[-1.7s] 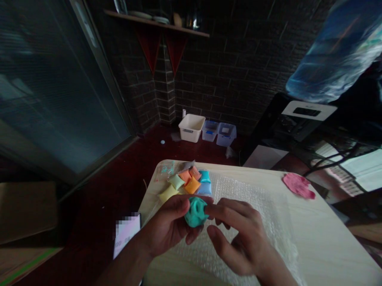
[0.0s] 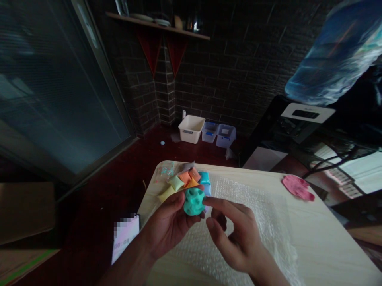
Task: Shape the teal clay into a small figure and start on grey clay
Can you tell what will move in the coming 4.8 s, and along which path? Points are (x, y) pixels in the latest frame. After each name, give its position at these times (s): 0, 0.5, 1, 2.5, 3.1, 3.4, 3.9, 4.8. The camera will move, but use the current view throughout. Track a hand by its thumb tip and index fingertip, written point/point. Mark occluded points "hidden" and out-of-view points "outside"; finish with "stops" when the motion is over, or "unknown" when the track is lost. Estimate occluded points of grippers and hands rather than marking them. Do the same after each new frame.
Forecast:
teal clay ball: (194, 202) (194, 202) (195, 210) (201, 196) (201, 198) (203, 198) (202, 192) (202, 192)
left hand: (187, 193)/(197, 189) (185, 189)/(200, 188) (187, 196)/(200, 196) (192, 190)/(199, 180) (198, 198)/(197, 183) (198, 197)/(199, 183) (198, 193)/(198, 176) (204, 197)/(197, 180)
right hand: (210, 223)/(200, 204) (220, 223)/(209, 204) (218, 246)/(206, 214) (214, 229)/(206, 194) (215, 226)/(206, 203) (216, 224)/(207, 204) (213, 225)/(205, 195) (211, 221)/(205, 200)

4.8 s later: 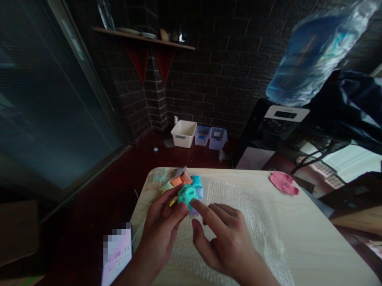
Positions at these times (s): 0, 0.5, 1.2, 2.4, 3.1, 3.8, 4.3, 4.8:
teal clay ball: (187, 196) (187, 198) (188, 197) (192, 203) (188, 200) (190, 200) (192, 206) (189, 197)
left hand: (189, 200)/(183, 185) (185, 200)/(182, 184) (187, 202)/(185, 181) (194, 212)/(191, 192) (191, 209)/(184, 189) (192, 211)/(187, 192) (193, 214)/(191, 195) (189, 202)/(183, 186)
right hand: (197, 223)/(190, 203) (201, 225)/(191, 208) (204, 224)/(196, 197) (204, 214)/(199, 207) (200, 223)/(192, 205) (205, 221)/(197, 199) (204, 221)/(196, 207) (207, 219)/(201, 198)

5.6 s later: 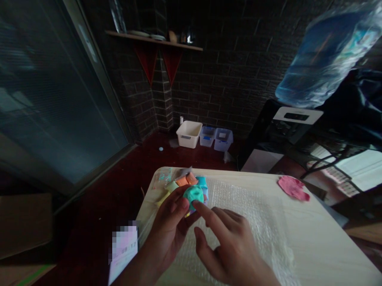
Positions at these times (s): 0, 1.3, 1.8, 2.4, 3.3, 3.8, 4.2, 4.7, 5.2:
left hand: (189, 197)/(192, 186) (186, 193)/(189, 184) (186, 193)/(189, 186) (188, 195)/(192, 191) (188, 195)/(191, 183) (188, 194)/(190, 190) (186, 194)/(188, 192) (190, 197)/(189, 194) (190, 196)/(189, 191)
right hand: (200, 230)/(192, 204) (204, 225)/(198, 196) (202, 227)/(194, 196) (205, 226)/(197, 207) (209, 225)/(204, 208) (209, 228)/(200, 208) (205, 227)/(198, 205) (204, 223)/(195, 207) (201, 224)/(194, 207)

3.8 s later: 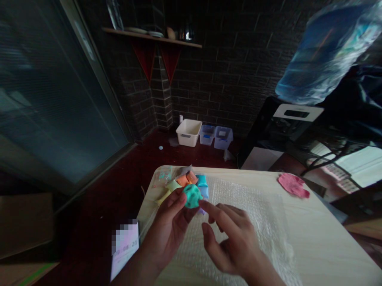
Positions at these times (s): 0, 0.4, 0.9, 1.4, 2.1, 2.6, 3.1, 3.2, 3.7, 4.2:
teal clay ball: (192, 196) (192, 196) (191, 198) (192, 197) (191, 198) (190, 196) (192, 199) (191, 199) (189, 199) (185, 201)
right hand: (208, 226)/(199, 206) (205, 225)/(197, 203) (204, 221)/(195, 205) (201, 221)/(193, 205) (213, 220)/(203, 210) (207, 224)/(195, 207) (203, 217)/(195, 200) (202, 217)/(194, 199) (203, 222)/(194, 205) (199, 229)/(188, 204)

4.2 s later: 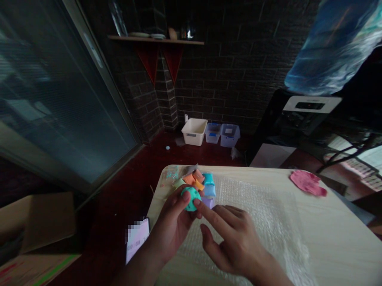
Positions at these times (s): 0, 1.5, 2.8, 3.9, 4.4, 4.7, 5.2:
teal clay ball: (191, 199) (189, 201) (191, 202) (190, 190) (189, 195) stops
left hand: (190, 190)/(196, 187) (184, 189)/(194, 185) (187, 194)/(195, 189) (190, 193)/(190, 179) (185, 190)/(188, 184) (189, 195)/(190, 187) (189, 193)/(188, 185)
right hand: (206, 227)/(194, 203) (202, 227)/(192, 206) (204, 224)/(194, 204) (201, 224)/(194, 192) (200, 222)/(193, 201) (203, 221)/(198, 201) (199, 225)/(193, 200)

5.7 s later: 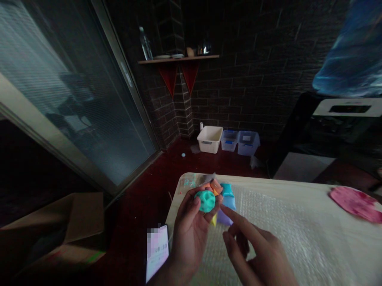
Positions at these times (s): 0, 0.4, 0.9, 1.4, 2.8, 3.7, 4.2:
teal clay ball: (205, 201) (205, 200) (211, 202) (212, 201) (215, 205) (214, 203) (220, 205)
left hand: (199, 196)/(202, 189) (197, 189)/(206, 188) (203, 197)/(206, 186) (206, 198)/(208, 187) (223, 214)/(215, 192) (221, 210)/(213, 191) (216, 208)/(215, 191)
right hand: (227, 237)/(219, 210) (226, 236)/(218, 209) (224, 237)/(216, 205) (223, 234)/(215, 209) (228, 233)/(219, 204) (228, 234)/(218, 203) (242, 234)/(231, 206)

